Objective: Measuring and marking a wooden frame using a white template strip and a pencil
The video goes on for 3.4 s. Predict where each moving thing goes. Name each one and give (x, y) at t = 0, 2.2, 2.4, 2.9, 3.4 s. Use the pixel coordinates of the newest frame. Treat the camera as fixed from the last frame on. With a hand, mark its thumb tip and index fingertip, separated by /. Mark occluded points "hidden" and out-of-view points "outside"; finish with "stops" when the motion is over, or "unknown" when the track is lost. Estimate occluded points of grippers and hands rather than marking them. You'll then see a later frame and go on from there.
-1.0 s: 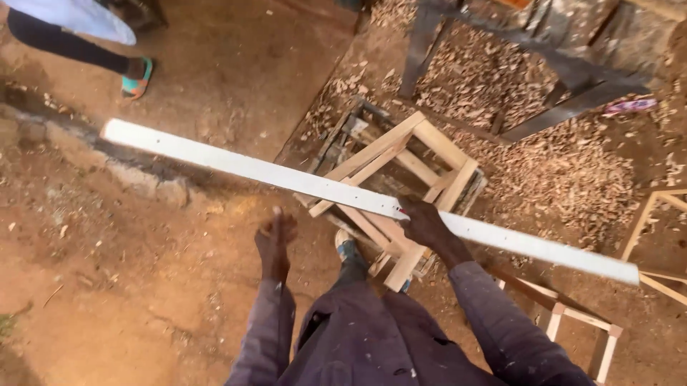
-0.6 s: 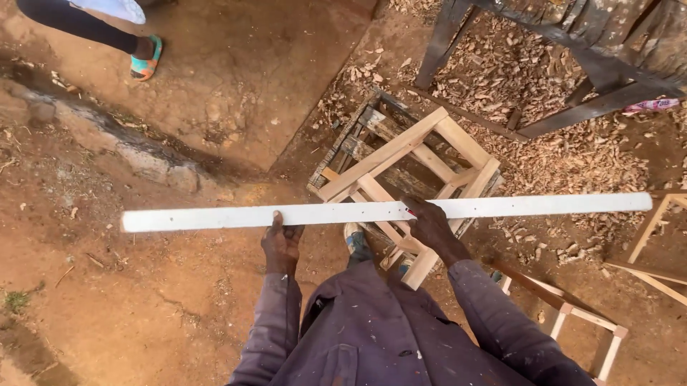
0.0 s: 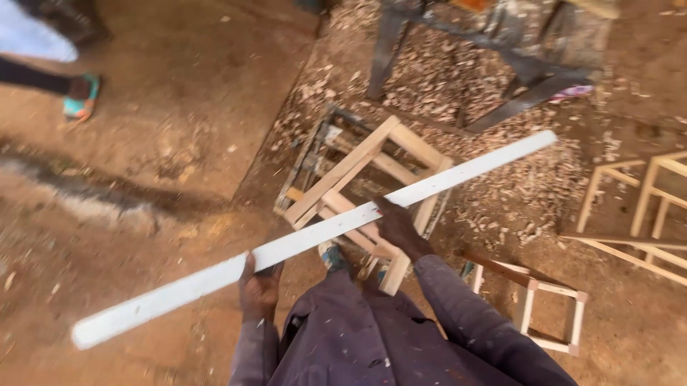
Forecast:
long white template strip: (327, 229) (399, 202) stops
red pencil: hidden (547, 263) (556, 265) (561, 266) (552, 278)
left hand: (250, 254)/(252, 250) (542, 291)/(531, 278) (558, 291)/(550, 274) (574, 289)/(561, 272) (558, 287)/(552, 275)
right hand: (380, 224)/(371, 198) (562, 235)/(524, 225) (580, 234)/(543, 224) (572, 238)/(541, 233) (565, 281)/(532, 268)

